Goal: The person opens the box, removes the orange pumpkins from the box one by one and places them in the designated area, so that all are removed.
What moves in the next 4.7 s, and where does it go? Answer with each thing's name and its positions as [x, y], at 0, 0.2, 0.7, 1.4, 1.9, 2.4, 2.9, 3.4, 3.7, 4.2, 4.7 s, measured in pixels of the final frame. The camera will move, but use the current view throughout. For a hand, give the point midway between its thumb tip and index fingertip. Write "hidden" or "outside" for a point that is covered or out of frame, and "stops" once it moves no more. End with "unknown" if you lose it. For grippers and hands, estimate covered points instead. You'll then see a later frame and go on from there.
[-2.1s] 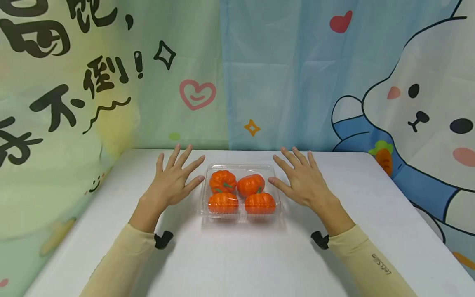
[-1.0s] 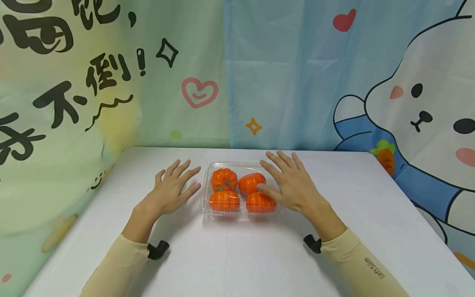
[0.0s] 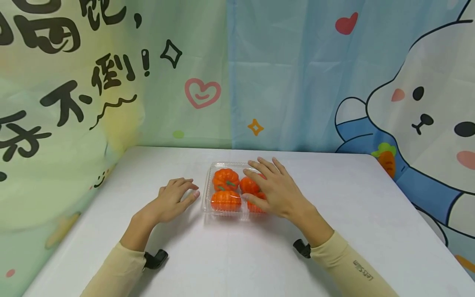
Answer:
left hand: [206, 190] [206, 193] [206, 198] [208, 202] [208, 206] [207, 209] [206, 210] [207, 211] [209, 210] [210, 207] [211, 206]
right hand: [249, 182] [246, 185] [238, 191] [228, 201] [226, 206] [228, 212] [226, 210] [224, 207] [224, 205] stops

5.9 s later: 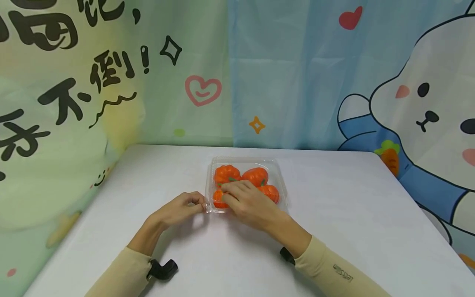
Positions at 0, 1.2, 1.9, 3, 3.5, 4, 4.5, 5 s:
right hand: [232, 197] [267, 197] [268, 197] [280, 154] [285, 147] [284, 148] [281, 153] [280, 159]

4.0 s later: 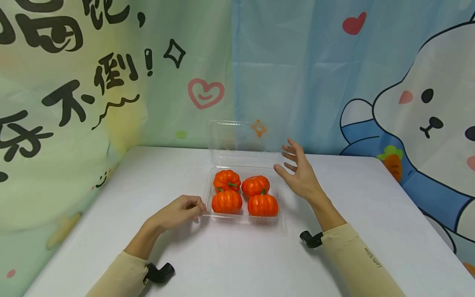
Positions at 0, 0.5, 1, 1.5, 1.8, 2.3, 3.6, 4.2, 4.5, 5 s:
small orange pumpkin: [263, 205] [263, 205] [263, 205] [263, 205] [263, 205] [263, 205] [262, 217] [261, 217] [261, 215] [265, 212]
right hand: [286, 153] [283, 158] [282, 163] [280, 167] [279, 168] [278, 169] [266, 198] stops

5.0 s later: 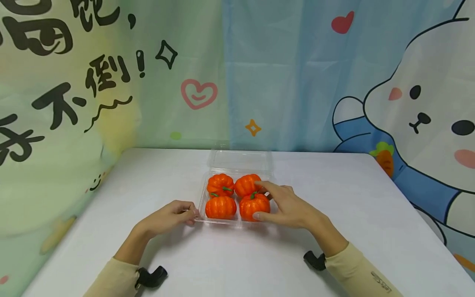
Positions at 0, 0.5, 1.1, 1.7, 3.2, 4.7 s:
small orange pumpkin: [255, 207] [256, 201] [261, 191] [274, 182] [292, 177] [290, 187]
right hand: [260, 198] [262, 197] [269, 191] [281, 183] [298, 178] [295, 183]

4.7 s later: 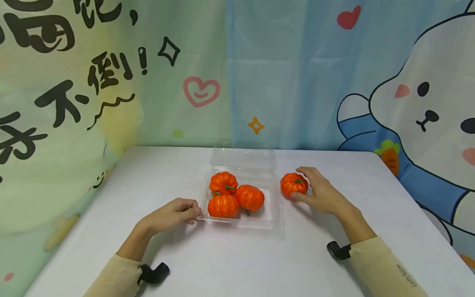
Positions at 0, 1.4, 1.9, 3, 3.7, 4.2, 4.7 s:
small orange pumpkin: [250, 198] [250, 198] [250, 198] [251, 197] [258, 196] [259, 190] [265, 185]
right hand: [299, 181] [276, 179] [266, 185] [253, 201] [258, 198] [261, 192] [268, 189]

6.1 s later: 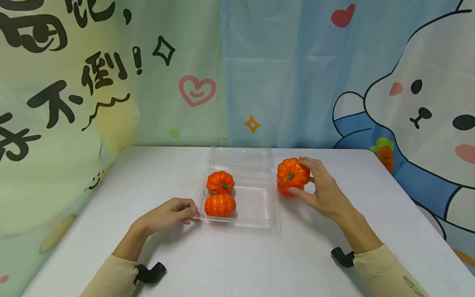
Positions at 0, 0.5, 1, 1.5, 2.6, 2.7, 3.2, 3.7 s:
small orange pumpkin: [293, 173] [306, 172] [314, 170] [321, 171] [319, 182] [319, 182] [317, 184] [317, 186]
right hand: [298, 176] [310, 173] [318, 170] [325, 170] [324, 180] stops

